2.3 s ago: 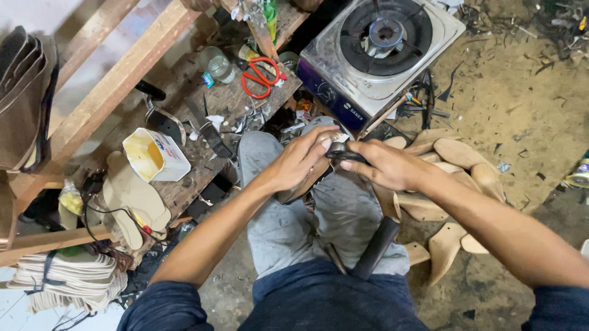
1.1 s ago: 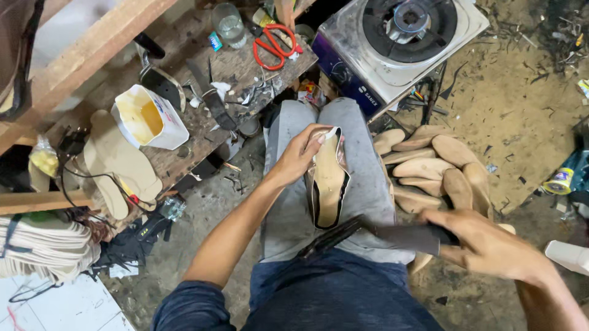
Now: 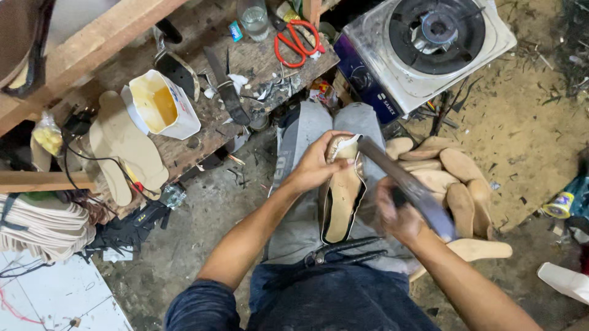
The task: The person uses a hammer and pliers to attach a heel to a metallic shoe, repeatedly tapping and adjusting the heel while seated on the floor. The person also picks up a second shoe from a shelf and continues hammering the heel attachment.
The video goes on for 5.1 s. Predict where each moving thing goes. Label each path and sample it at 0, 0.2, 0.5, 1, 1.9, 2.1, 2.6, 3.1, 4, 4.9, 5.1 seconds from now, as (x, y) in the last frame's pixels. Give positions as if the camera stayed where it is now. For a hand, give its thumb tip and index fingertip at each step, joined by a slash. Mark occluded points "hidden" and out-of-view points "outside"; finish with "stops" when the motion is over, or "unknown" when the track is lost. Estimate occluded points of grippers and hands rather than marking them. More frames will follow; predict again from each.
unfinished bronze shoe on a wooden last: (341, 190) (342, 189) (338, 198) (340, 194) (341, 192) (338, 193) (358, 154) (304, 139) (309, 141) (342, 144) (399, 160)
black-handled cobbler's hammer: (405, 193) (390, 167) (362, 186) (397, 197) (408, 170) (373, 168) (480, 177) (429, 157) (389, 161) (374, 258) (375, 251)
left hand: (351, 164)/(350, 137) (353, 164)/(348, 130) (313, 119)/(362, 136) (315, 124)/(358, 139) (316, 127)/(357, 141) (315, 128)/(353, 138) (353, 173)/(347, 138) (344, 147)/(348, 115) (342, 146)/(340, 117) (354, 136)/(353, 102) (396, 134)/(389, 87)
right hand: (377, 188)/(381, 177) (375, 185)/(381, 174) (365, 202)/(374, 181) (374, 198)/(380, 179) (388, 180)/(384, 181) (367, 185)/(374, 176) (442, 181)/(432, 191) (414, 162)/(403, 173) (373, 169)/(378, 164) (392, 214)/(394, 199) (414, 191)/(375, 163)

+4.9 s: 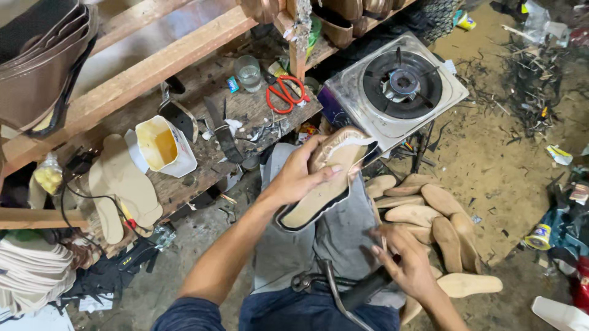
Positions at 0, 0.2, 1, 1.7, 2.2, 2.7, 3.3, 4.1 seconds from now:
unfinished bronze shoe on a wooden last: (327, 179) (379, 192) (453, 73) (448, 89) (444, 90) (370, 159) (317, 145) (316, 146)
black-handled cobbler's hammer: (364, 291) (358, 277) stops
black lasting pliers: (322, 282) (322, 282) (322, 282) (322, 282) (322, 282) (322, 282) (311, 275) (350, 165)
left hand: (337, 172)/(335, 142) (372, 168)/(364, 129) (319, 200)/(324, 189) (321, 200)/(326, 189) (321, 200)/(327, 189) (308, 160)/(311, 135) (322, 138)/(308, 112) (309, 118)/(304, 99)
right hand: (379, 247)/(380, 232) (394, 221)/(359, 196) (444, 86)/(428, 72) (447, 82)/(457, 73) (446, 87)/(455, 75) (401, 170)/(372, 167) (314, 296)/(319, 280) (331, 173)/(342, 166)

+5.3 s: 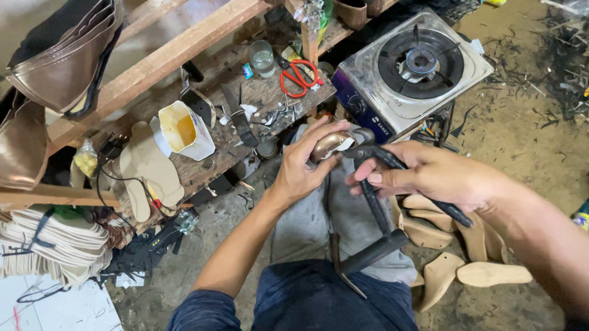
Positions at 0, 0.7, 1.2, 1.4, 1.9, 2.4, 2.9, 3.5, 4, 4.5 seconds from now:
unfinished bronze shoe on a wooden last: (329, 147) (321, 132) (319, 132) (320, 133) (337, 134) (330, 131) (329, 133) (330, 129) (323, 132) (330, 137)
black lasting pliers: (385, 175) (349, 141) (345, 142) (345, 138) (361, 132) (353, 135) (350, 135) (348, 139) (346, 141) (354, 143)
left hand: (336, 158)/(341, 124) (327, 142)/(319, 103) (316, 136)/(321, 105) (306, 119)/(320, 96) (331, 122)/(344, 102) (317, 120)/(334, 102) (315, 119)/(334, 102) (319, 120)/(337, 103) (319, 130)/(322, 89) (329, 139)/(317, 86)
right hand: (372, 181)/(359, 181) (342, 158)/(351, 153) (340, 157)/(347, 148) (339, 153)/(346, 151) (387, 159)/(383, 142) (352, 157)/(357, 146) (350, 158)/(363, 146) (359, 160)/(369, 146) (371, 168)/(365, 156) (369, 173)/(375, 158)

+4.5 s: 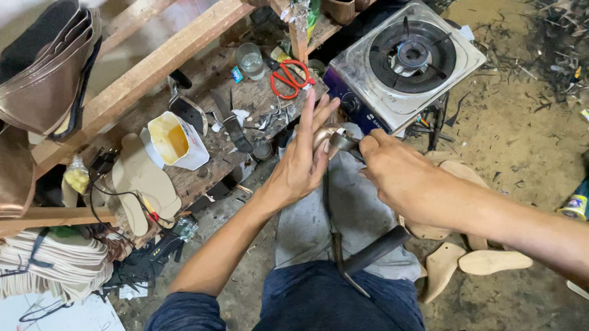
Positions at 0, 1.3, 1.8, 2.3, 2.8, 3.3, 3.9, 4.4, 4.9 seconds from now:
unfinished bronze shoe on a wooden last: (325, 141) (316, 146) (312, 145) (305, 144) (311, 147) (312, 151) (310, 152) stops
black lasting pliers: (350, 146) (336, 159) (334, 178) (330, 144) (345, 178) (338, 170) (329, 168) (324, 173) (322, 175)
left hand: (324, 143)/(309, 90) (304, 147)/(304, 97) (294, 147)/(293, 95) (298, 155)/(299, 103) (298, 154)/(299, 103) (298, 162)/(297, 107) (296, 157)/(301, 116) (292, 161)/(297, 123) (290, 162)/(295, 128)
right hand: (366, 174)/(372, 159) (359, 180)/(351, 161) (355, 191)/(344, 177) (311, 150)/(322, 133) (341, 193)/(333, 187) (340, 192)/(333, 176) (326, 186)/(333, 173) (324, 191)/(327, 175) (318, 189)/(323, 182)

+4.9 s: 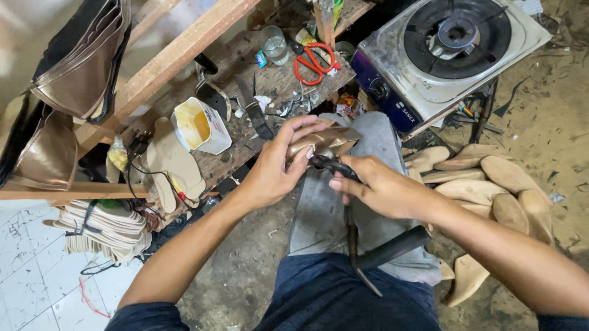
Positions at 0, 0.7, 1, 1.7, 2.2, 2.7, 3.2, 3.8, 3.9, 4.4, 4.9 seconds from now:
unfinished bronze shoe on a wooden last: (324, 143) (320, 142) (312, 140) (354, 181) (353, 183) (352, 185) (355, 186) (354, 188) (354, 188) (356, 191) (356, 193)
black-handled cobbler's hammer: (387, 251) (387, 251) (387, 251) (437, 192) (407, 190) (380, 173) (420, 195) (440, 188) (426, 193) (469, 213) (393, 197)
black lasting pliers: (337, 168) (314, 180) (320, 253) stops
left hand: (307, 152)/(314, 116) (305, 156)/(311, 136) (298, 152)/(303, 121) (351, 113)/(374, 140) (348, 114)/(372, 142) (347, 115)/(373, 142) (347, 123)/(371, 146) (344, 125)/(365, 146) (346, 128)/(366, 149) (347, 123)/(375, 152) (348, 124)/(374, 150)
right hand: (336, 181)/(342, 174) (311, 189)/(323, 182) (337, 268)/(325, 241) (436, 230)/(447, 208) (387, 205)/(396, 191) (386, 193)/(397, 186) (389, 191)/(392, 190) (426, 199)/(417, 210) (430, 204)/(417, 216) (432, 212)/(426, 208) (385, 213)/(391, 204)

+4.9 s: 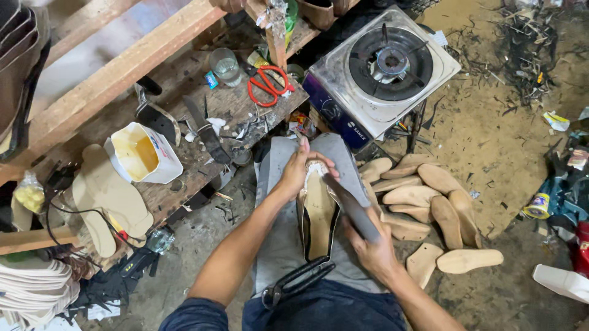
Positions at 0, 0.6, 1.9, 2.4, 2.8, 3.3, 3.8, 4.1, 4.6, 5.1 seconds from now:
unfinished bronze shoe on a wooden last: (318, 211) (318, 212) (313, 201) (310, 189) (312, 191) (316, 241) stops
black-handled cobbler's hammer: (355, 213) (343, 194) hidden hidden hidden (376, 266) stops
finished bronze shoe with black sole: hidden hidden hidden hidden hidden (320, 156) (320, 147) (311, 150) (305, 164) (315, 177)
left hand: (302, 143)/(328, 166) (303, 141)/(325, 154) (303, 153)/(318, 165) (303, 160)/(318, 173) (302, 156)/(313, 158) (354, 167)/(349, 143) (321, 172)/(322, 155) (324, 172)/(327, 157) (303, 166)/(307, 141) (300, 164)/(309, 158)
right hand: (345, 227)/(350, 217) (336, 209)/(345, 201) outside unknown

